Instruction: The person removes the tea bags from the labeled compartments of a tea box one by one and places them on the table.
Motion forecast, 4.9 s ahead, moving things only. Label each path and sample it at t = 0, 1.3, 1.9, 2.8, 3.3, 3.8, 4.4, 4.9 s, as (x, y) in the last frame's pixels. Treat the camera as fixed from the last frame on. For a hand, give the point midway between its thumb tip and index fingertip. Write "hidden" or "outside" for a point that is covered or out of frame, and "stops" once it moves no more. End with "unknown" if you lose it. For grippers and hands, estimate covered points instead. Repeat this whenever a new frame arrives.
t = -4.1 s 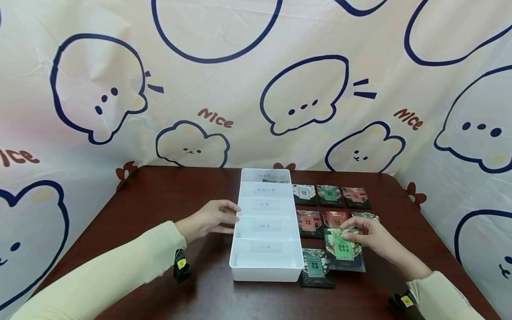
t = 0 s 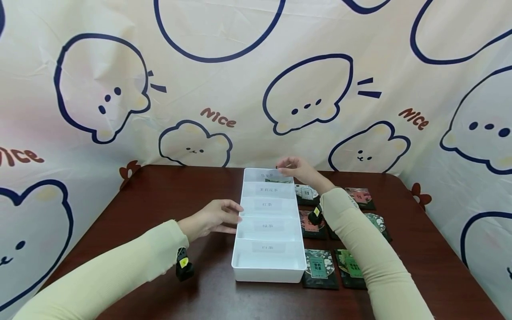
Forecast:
green and black tea bag packet: (274, 179) (274, 177) (284, 164) (340, 186) (360, 227) (384, 257) (397, 265) (394, 268)
right hand: (273, 169) (274, 183) (285, 156) (338, 172) (355, 211) (375, 237) (384, 245) (381, 250)

